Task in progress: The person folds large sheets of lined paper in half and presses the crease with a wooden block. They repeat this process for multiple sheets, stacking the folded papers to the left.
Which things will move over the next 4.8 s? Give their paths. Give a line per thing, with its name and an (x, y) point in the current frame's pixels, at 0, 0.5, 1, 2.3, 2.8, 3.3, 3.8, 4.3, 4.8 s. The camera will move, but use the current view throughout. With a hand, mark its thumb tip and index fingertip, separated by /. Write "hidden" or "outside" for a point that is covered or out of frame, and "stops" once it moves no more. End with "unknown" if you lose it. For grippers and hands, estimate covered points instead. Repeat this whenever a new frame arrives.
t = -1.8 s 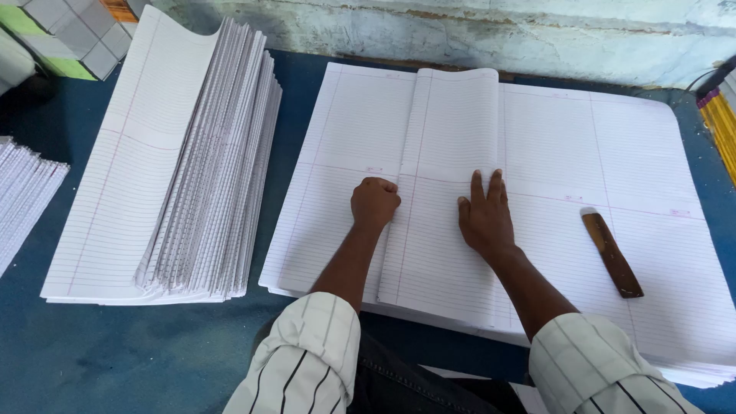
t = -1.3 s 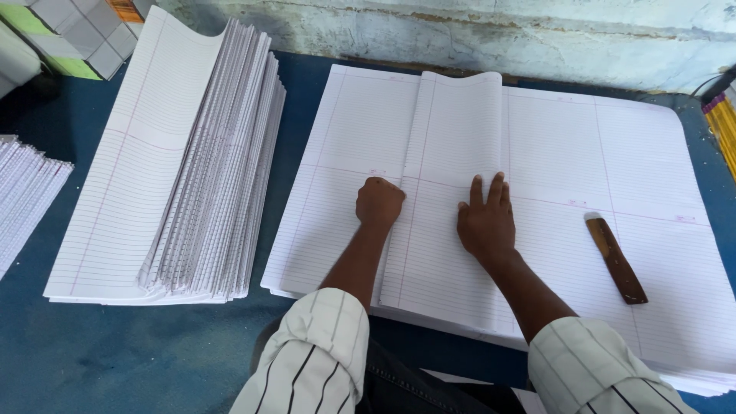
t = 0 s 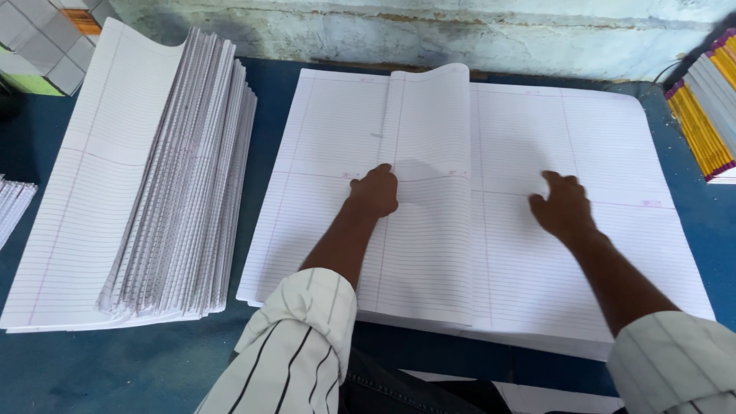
brown wooden block: (589, 250) (589, 252) (515, 189) (476, 170) (474, 127) (472, 94) (473, 80) (475, 106) (475, 153)
left hand: (385, 199)/(387, 188) (403, 224)/(392, 194) (404, 223)/(399, 179) (401, 224)/(387, 176) (400, 224)/(387, 172) (399, 226)/(388, 170) (400, 226)/(388, 169) (400, 225)/(388, 166) (392, 206)/(389, 182)
right hand: (532, 197)/(546, 173) (579, 251)/(595, 247) (515, 196)/(513, 189) (473, 180)/(471, 160) (470, 139)/(471, 121) (471, 105)/(475, 89) (472, 92)/(480, 75) (473, 118)/(478, 101) (473, 163)/(473, 146)

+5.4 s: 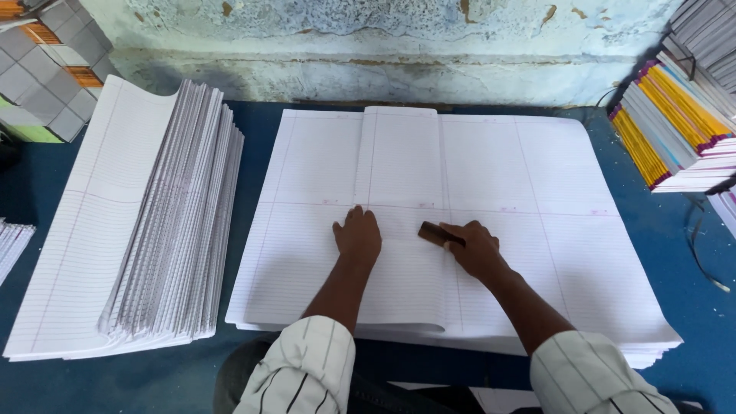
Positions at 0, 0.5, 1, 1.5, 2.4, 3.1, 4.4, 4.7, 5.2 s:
brown wooden block: (444, 238) (452, 287) (459, 320) (469, 318) (716, 325) (690, 356) stops
narrow folded lined paper sheets: (399, 209) (399, 209) (398, 210) (398, 208) (403, 211) (403, 210) (424, 182) (434, 176) (387, 205)
left hand: (370, 230)/(366, 219) (369, 230)/(364, 221) (368, 232)/(362, 224) (375, 234)/(363, 225) (375, 236)/(361, 228) (431, 243)/(418, 237) (424, 161)/(423, 161) (416, 148)/(425, 148) (353, 202)/(346, 198)
right hand: (446, 246)/(441, 226) (460, 292)/(444, 270) (466, 318)/(448, 301) (471, 313)/(454, 301) (713, 317)/(710, 298) (718, 338)/(695, 301) (451, 221)/(451, 226) (452, 209)/(444, 228) (414, 234)/(426, 242)

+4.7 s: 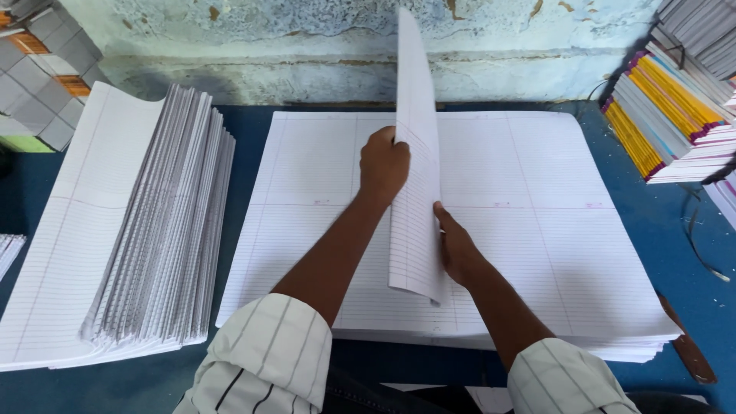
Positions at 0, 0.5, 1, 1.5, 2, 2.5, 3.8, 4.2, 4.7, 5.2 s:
narrow folded lined paper sheets: (417, 173) (376, 205) (370, 208) (303, 165) (139, 141) (61, 200) (97, 205) (90, 208) stops
left hand: (400, 145)/(409, 146) (340, 202)/(334, 199) (338, 226)/(323, 209) (266, 167)/(254, 142) (87, 154)/(66, 126) (13, 213)/outside (96, 203)/(69, 171) (211, 192)/(212, 181) (366, 247)/(362, 240) (461, 289)/(457, 275)
right hand: (439, 206)/(433, 226) (402, 232)/(415, 240) (389, 238)/(408, 228) (316, 195)/(332, 188) (121, 195)/(148, 170) (29, 266)/(71, 219) (155, 208)/(191, 210) (284, 185)/(309, 191) (454, 233)/(469, 225) (606, 274)/(616, 267)

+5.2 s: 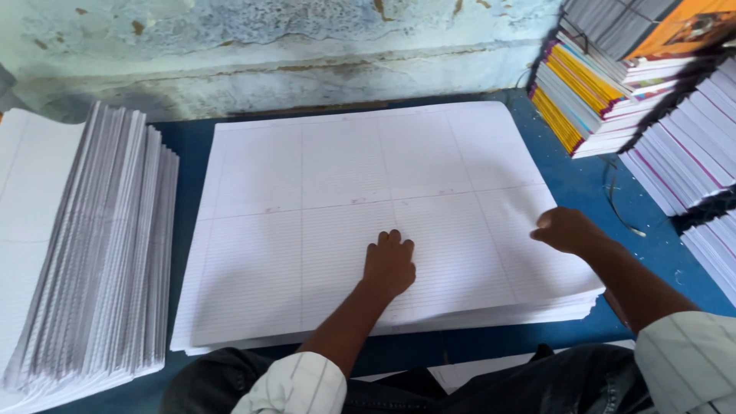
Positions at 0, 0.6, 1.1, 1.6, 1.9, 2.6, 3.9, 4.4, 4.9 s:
left hand: (407, 266)/(403, 254) (490, 281)/(486, 262) (500, 280)/(498, 265) (503, 277)/(502, 272) (528, 265)/(514, 236) (518, 225)/(516, 226) (484, 185)/(491, 192) (483, 174)/(485, 182) (525, 176)/(492, 179)
right hand: (532, 235)/(541, 228) (574, 264)/(578, 260) (575, 267)/(580, 259) (576, 265)/(581, 256) (578, 254)/(576, 256) (571, 273)/(563, 267) (572, 299)/(573, 297) stops

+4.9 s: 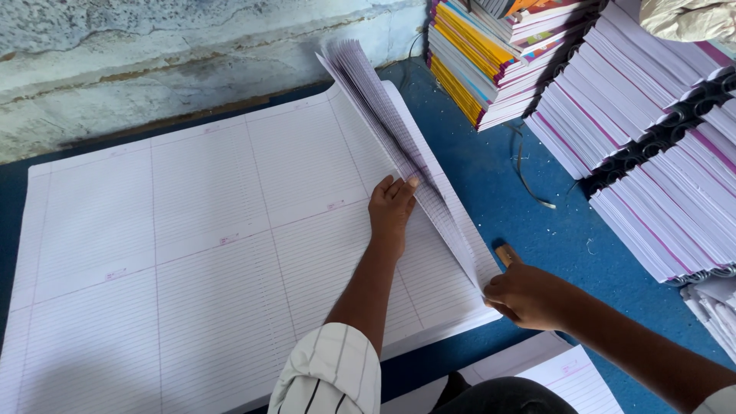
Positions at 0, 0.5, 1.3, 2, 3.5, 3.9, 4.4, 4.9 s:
left hand: (419, 179)/(392, 179) (417, 181)/(394, 180) (421, 182)/(410, 180) (421, 187)/(411, 179) (415, 189)/(420, 196) (409, 186)/(415, 195) (408, 182)/(371, 170) (462, 225)/(455, 200)
right hand: (490, 310)/(492, 305) (491, 309)/(494, 305) (489, 309)/(491, 304) (491, 310)/(493, 304) (495, 306)/(506, 303) (448, 224)/(461, 225) (446, 171)/(448, 179) (462, 178)/(454, 202)

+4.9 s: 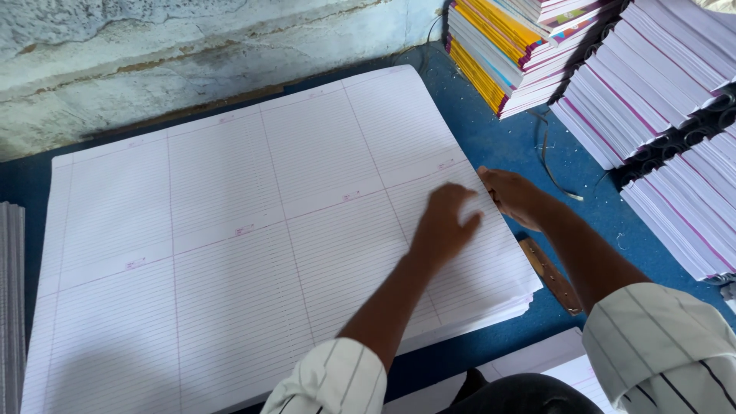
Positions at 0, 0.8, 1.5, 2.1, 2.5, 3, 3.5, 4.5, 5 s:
large lined paper sheets: (285, 220) (286, 220) (289, 220) (293, 230) (288, 232) (281, 229) (215, 248) (173, 263) (170, 262)
left hand: (483, 218)/(476, 192) (510, 313)/(496, 239) (458, 212)/(454, 206) (366, 162)/(364, 178) (289, 196)/(285, 205) (192, 247)/(185, 255) (119, 277)/(113, 282) (57, 301)/(49, 305) (55, 301)/(51, 306)
right hand: (482, 169)/(474, 194) (485, 174)/(475, 189) (471, 174)/(480, 178) (371, 186)/(385, 192) (293, 215)/(314, 217) (304, 218)/(324, 189) (264, 227)/(284, 190) (232, 230)/(249, 193) (229, 217)/(252, 187)

